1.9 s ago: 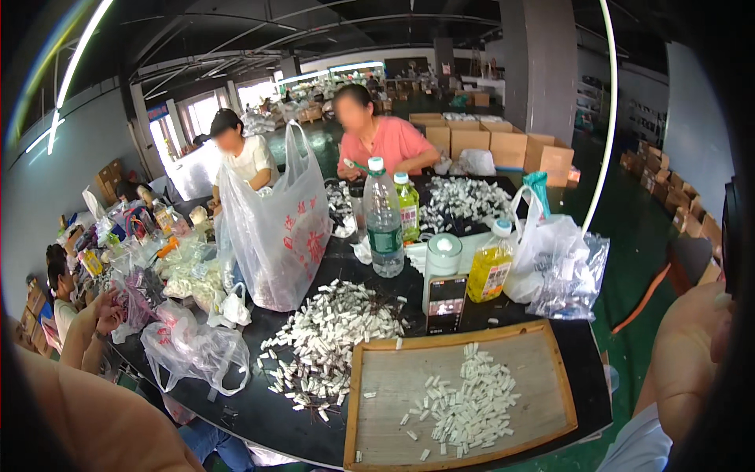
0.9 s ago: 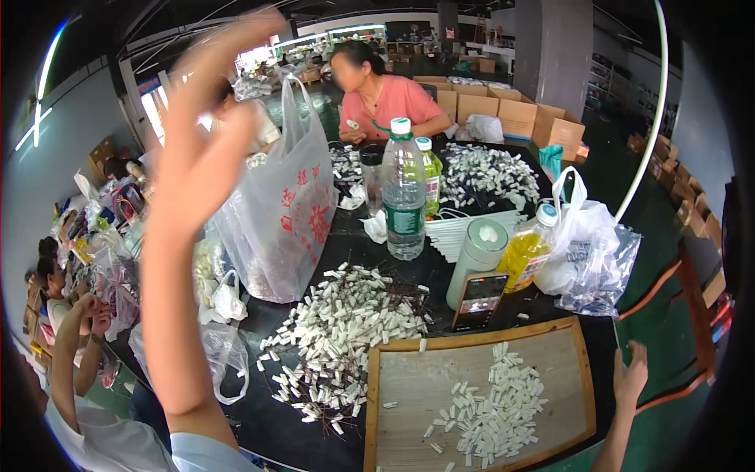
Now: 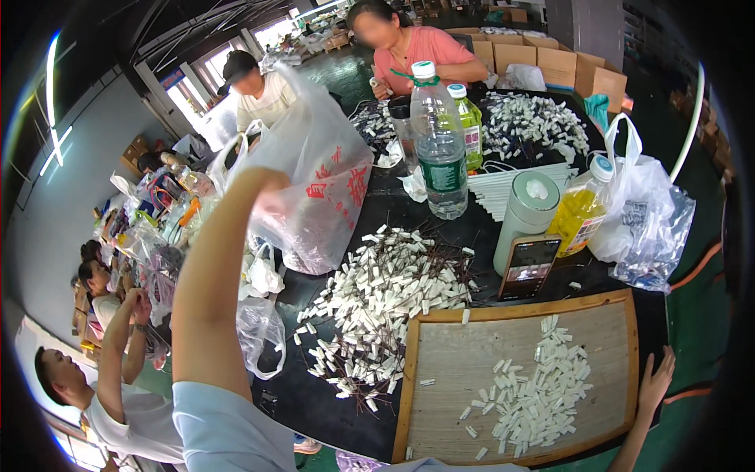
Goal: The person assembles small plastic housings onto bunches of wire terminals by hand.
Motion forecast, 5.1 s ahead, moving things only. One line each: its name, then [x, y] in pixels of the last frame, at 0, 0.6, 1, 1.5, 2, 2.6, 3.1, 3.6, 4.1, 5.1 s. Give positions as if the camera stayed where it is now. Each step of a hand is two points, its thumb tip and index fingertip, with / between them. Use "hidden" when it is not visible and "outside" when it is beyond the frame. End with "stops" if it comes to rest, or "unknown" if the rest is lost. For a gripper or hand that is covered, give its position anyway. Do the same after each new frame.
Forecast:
bunch of brown wires with metal terminals: hidden hidden hidden hidden hidden hidden hidden hidden [256, 141] [465, 331]
left hand: [285, 210]/[286, 206] [291, 223]/[297, 210] [295, 223]/[304, 208] [296, 219]/[307, 209] [303, 217]/[307, 210] [290, 230]/[293, 225] [297, 211]/[299, 208] [298, 190]/[296, 190] [252, 154]/[250, 147] [493, 333]/[483, 341]

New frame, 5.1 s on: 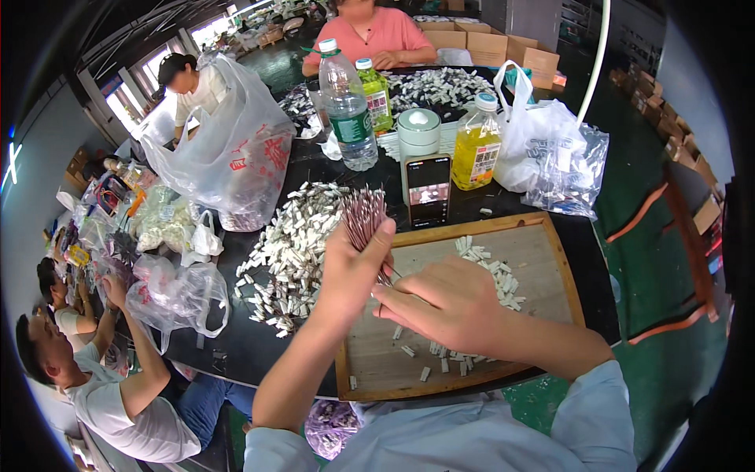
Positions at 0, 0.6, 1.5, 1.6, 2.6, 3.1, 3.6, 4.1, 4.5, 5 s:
bunch of brown wires with metal terminals: [366, 227] [392, 268] [409, 300] [402, 295] [404, 320] [406, 326] [422, 331] [380, 287] [461, 315] [430, 330]
left hand: [390, 224]/[385, 237] [403, 251]/[412, 258] [434, 299]/[427, 279] [431, 299]/[424, 277] [444, 324]/[432, 313] [447, 329]/[443, 315] [458, 316]/[457, 308] [415, 292]/[409, 299] [464, 360]/[476, 339] [410, 303]/[439, 292]
right hand: [391, 315]/[393, 291] [413, 245]/[419, 259] [421, 273]/[400, 268] [422, 274]/[402, 270] [426, 295]/[407, 287] [425, 301]/[409, 299] [444, 294]/[424, 287] [451, 288]/[445, 258] [426, 335]/[410, 319] [402, 336]/[410, 315]

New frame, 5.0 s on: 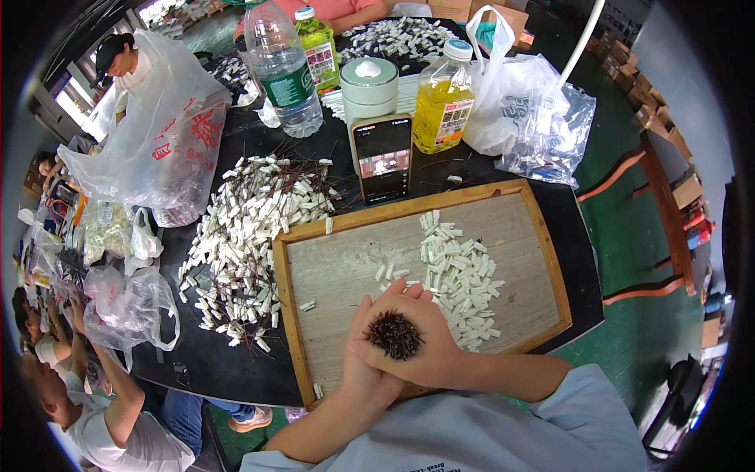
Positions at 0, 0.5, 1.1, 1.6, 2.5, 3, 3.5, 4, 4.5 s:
bunch of brown wires with metal terminals: [395, 335] [407, 335] [423, 344] hidden hidden hidden [417, 348] hidden hidden
left hand: [369, 301]/[403, 285] [387, 311]/[411, 306] [404, 330]/[422, 318] [424, 325]/[440, 315] [431, 334]/[416, 332] [433, 376]/[420, 358] [396, 321]/[380, 320] [411, 327]/[394, 321] [433, 345]/[418, 339]
right hand: [363, 348]/[370, 322] [379, 364]/[365, 315] [388, 357]/[381, 344] [392, 403]/[389, 383] [413, 380]/[406, 376] [409, 379]/[404, 374] [410, 319]/[398, 316] [382, 372]/[377, 348] [398, 386]/[400, 390]

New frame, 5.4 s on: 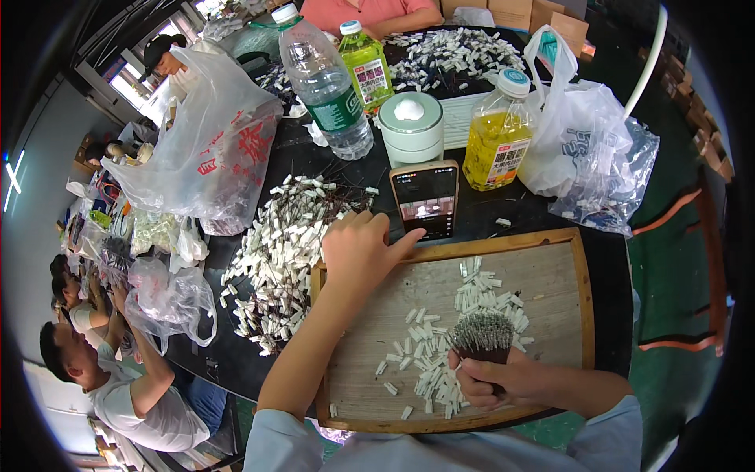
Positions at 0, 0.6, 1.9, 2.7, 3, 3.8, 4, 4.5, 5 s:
bunch of brown wires with metal terminals: [483, 340] [506, 302] [521, 302] [510, 316] [508, 319] [499, 309] [512, 291] [508, 296] [496, 312]
left hand: [415, 233]/[379, 247] [362, 303]/[354, 293] [356, 326]/[365, 313] [423, 325]/[428, 316] [435, 340]/[444, 325] [278, 255]/[271, 244] [414, 329]/[423, 313] [397, 315]/[402, 305] [425, 338]/[426, 309]
right hand: [468, 360]/[459, 376] [481, 320]/[470, 317] [502, 309]/[489, 322] [465, 337]/[466, 337] [464, 340]/[466, 339] [481, 324]/[465, 332] [499, 287]/[481, 310] [479, 318]/[459, 323] [464, 340]/[455, 341]

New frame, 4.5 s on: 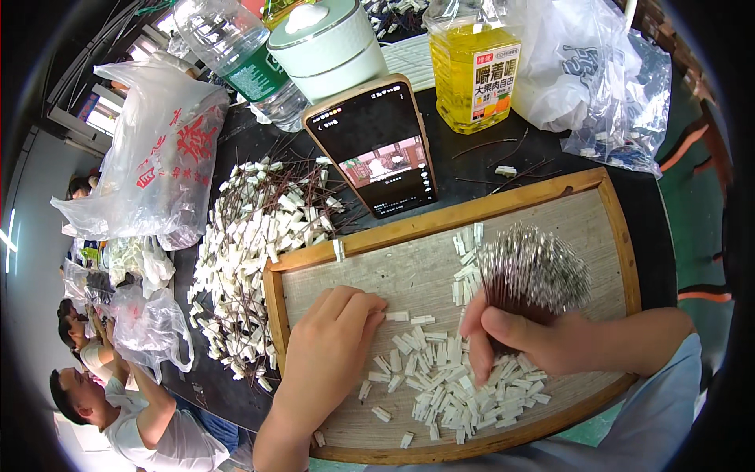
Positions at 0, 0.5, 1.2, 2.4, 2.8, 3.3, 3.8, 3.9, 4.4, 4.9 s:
bunch of brown wires with metal terminals: [531, 281] [513, 308] [517, 312] [504, 285] [503, 297] [507, 291] [513, 298] [514, 305] [503, 308] [507, 286]
small white plastic housing: hidden [400, 335] [434, 354] hidden hidden hidden hidden hidden hidden hidden
small white plastic housing: hidden hidden hidden hidden hidden hidden [398, 312] [404, 320] [437, 358] [218, 266]
left hand: [373, 320]/[378, 306] [408, 357]/[403, 317] [425, 367]/[432, 338] [288, 235]/[287, 216] [248, 263]/[249, 245] [202, 279]/[191, 265] [391, 324]/[399, 304] [399, 336]/[403, 315] [435, 366]/[434, 345] [227, 270]/[216, 255]
right hand: [487, 324]/[457, 330] [465, 360]/[454, 358] [466, 358]/[461, 342] [472, 321]/[485, 337] [469, 341]/[478, 335] [469, 323]/[465, 339] [466, 349]/[464, 341] [466, 362]/[466, 351] [468, 358]/[464, 346] [464, 341]/[461, 332]

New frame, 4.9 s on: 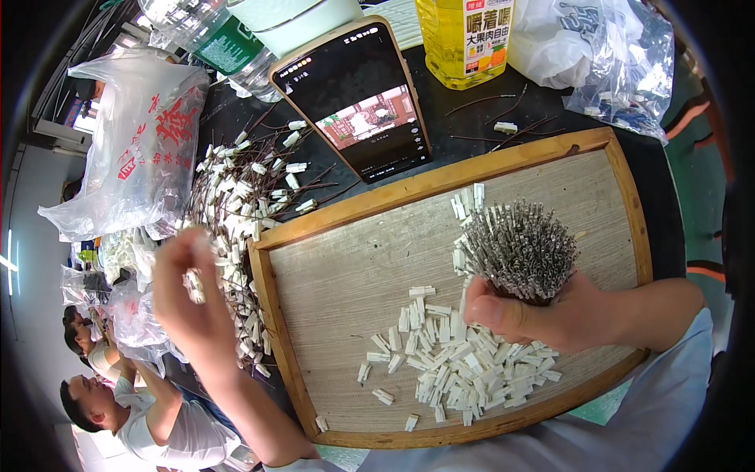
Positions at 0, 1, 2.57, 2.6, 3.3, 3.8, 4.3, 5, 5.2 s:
bunch of brown wires with metal terminals: [519, 256] [511, 267] [529, 267] [532, 269] [513, 253] [521, 255] [540, 258] [529, 272] [527, 292]
small white plastic housing: hidden [432, 339] [444, 341] [448, 344] hidden hidden hidden hidden hidden
small white plastic housing: hidden hidden hidden hidden hidden [418, 316] [411, 323] [436, 340] [439, 349]
left hand: [211, 253]/[198, 238] [431, 341]/[427, 327] [429, 357]/[421, 327] [432, 358]/[424, 330] [201, 245]/[185, 230] [422, 333]/[416, 301] [411, 343]/[401, 303] [426, 355]/[432, 328] [430, 359]/[439, 332]
right hand: [472, 320]/[468, 308] [471, 320]/[461, 320] [475, 329]/[470, 319] [474, 334]/[467, 325] [480, 301]/[470, 304] [479, 310]/[471, 298] [478, 323]/[476, 308] [477, 334]/[474, 318] [477, 352]/[471, 332]

